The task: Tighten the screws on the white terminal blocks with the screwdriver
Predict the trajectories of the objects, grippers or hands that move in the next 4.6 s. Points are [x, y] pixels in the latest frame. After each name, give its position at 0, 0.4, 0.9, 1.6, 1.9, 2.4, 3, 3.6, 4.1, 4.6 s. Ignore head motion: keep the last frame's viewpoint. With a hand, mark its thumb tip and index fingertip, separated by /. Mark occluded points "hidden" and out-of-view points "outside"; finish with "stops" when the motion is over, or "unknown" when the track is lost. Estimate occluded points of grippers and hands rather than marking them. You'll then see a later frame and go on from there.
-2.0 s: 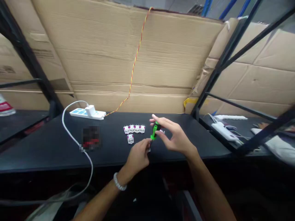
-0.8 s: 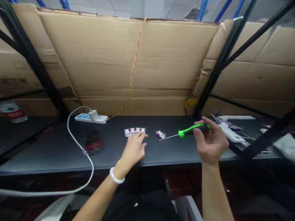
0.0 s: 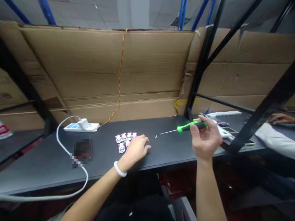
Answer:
green and black screwdriver: [183, 128] [187, 127] [182, 129] [179, 129] [180, 129] [161, 145] [151, 148] stops
white terminal block: [148, 142] [145, 146] [142, 151] stops
left hand: [150, 146]/[149, 144] [155, 139]/[157, 137] [147, 142]/[153, 142] [148, 143]/[151, 145] [149, 136]/[150, 139] [147, 140]/[146, 143] [141, 142]/[139, 145] [139, 143]/[138, 146] [139, 143]/[138, 146] [138, 143]/[140, 145]
right hand: [190, 124]/[197, 116] [194, 124]/[201, 117] [187, 125]/[192, 117] [184, 127]/[187, 118] [184, 127]/[187, 118] [155, 145]/[151, 144] [142, 147]/[140, 147] [141, 148]/[139, 148] [141, 147]/[138, 147] [142, 146]/[138, 145]

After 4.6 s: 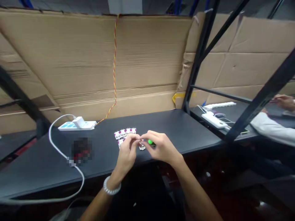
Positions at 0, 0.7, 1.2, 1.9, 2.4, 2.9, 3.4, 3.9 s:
green and black screwdriver: [152, 143] [152, 144] [153, 143] [151, 141] [161, 136] [161, 137] [167, 128] [152, 132]
left hand: [138, 139]/[140, 141] [140, 139]/[139, 141] [139, 140]/[140, 140] [138, 144]/[141, 147] [139, 146]/[143, 148] [139, 147]/[143, 147] [140, 148]/[144, 150] [140, 149]/[145, 150]
right hand: [143, 142]/[139, 141] [142, 142]/[139, 142] [143, 141]/[140, 142] [143, 142]/[142, 142] [151, 135]/[150, 136] [151, 135]/[150, 136] [165, 130]/[162, 120] [152, 129]/[155, 118]

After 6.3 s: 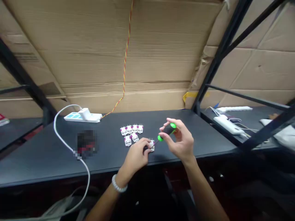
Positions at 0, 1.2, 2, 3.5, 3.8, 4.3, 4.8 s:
green and black screwdriver: [164, 134] [157, 131] [152, 131] [159, 159] [171, 152] [169, 154] [164, 151]
left hand: [148, 149]/[152, 150] [148, 149]/[151, 149] [149, 150]/[152, 151] [141, 148]/[151, 144] [149, 146]/[154, 146] [155, 147]/[155, 147] [149, 145]/[152, 147]
right hand: [161, 133]/[166, 120] [152, 132]/[154, 117] [147, 134]/[148, 119] [162, 157]/[154, 155] [160, 148]/[156, 148] [158, 149]/[153, 149] [156, 148]/[152, 149]

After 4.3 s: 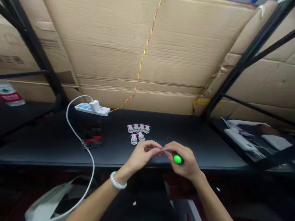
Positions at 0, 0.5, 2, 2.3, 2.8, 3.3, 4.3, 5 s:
green and black screwdriver: [178, 160] [172, 156] [164, 156] [165, 155] [190, 137] [173, 136] [165, 136] [166, 136]
left hand: [164, 150]/[163, 150] [157, 147]/[159, 149] [154, 150]/[157, 150] [154, 151]/[158, 150] stops
right hand: [167, 153]/[163, 152] [164, 152]/[160, 152] [162, 156]/[155, 153] [162, 155]/[157, 153] [187, 136]/[183, 123] [173, 131]/[177, 122] [164, 133]/[164, 121] [170, 133]/[166, 122]

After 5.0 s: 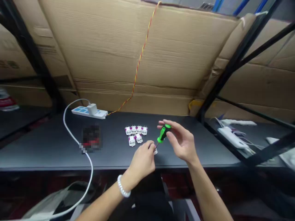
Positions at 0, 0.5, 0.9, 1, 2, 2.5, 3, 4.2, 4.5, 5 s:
green and black screwdriver: [162, 136] [163, 136] [163, 136] [163, 135] [165, 140] [164, 141] [164, 140] [164, 141] [165, 144] [161, 143]
left hand: [151, 153]/[157, 150] [151, 153]/[156, 150] [151, 153]/[156, 152] [151, 152]/[156, 152] [152, 156]/[156, 157] stops
right hand: [166, 133]/[162, 123] [163, 132]/[162, 122] [165, 134]/[163, 121] [167, 135]/[165, 121] [164, 139]/[165, 127] [162, 141]/[164, 128] [165, 139]/[163, 126] [164, 139]/[164, 126] [166, 141]/[163, 125] [159, 141]/[160, 126]

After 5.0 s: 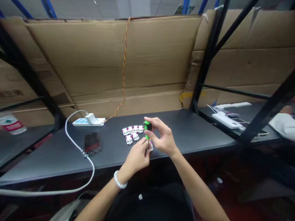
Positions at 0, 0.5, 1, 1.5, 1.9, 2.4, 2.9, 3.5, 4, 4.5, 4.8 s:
green and black screwdriver: [147, 132] [149, 131] [150, 130] [149, 131] [149, 130] [150, 131] [186, 117] [195, 115] [196, 115] [191, 117] [190, 118]
left hand: [149, 149]/[152, 149] [148, 149]/[151, 149] [148, 149]/[151, 149] [148, 149]/[152, 149] [147, 149]/[151, 149] [146, 150]/[150, 151] [154, 138]/[160, 137] [156, 133]/[159, 134] [156, 127]/[157, 129] [147, 139]/[149, 143] [149, 140]/[151, 144]
right hand: [146, 131]/[143, 118] [148, 130]/[145, 119] [149, 129]/[147, 118] [149, 130]/[146, 117] [149, 129]/[145, 118] [148, 128]/[148, 119] [189, 110]/[196, 101] [198, 109]/[206, 100] [197, 110]/[206, 100] [190, 112]/[199, 102] [191, 112]/[198, 102]

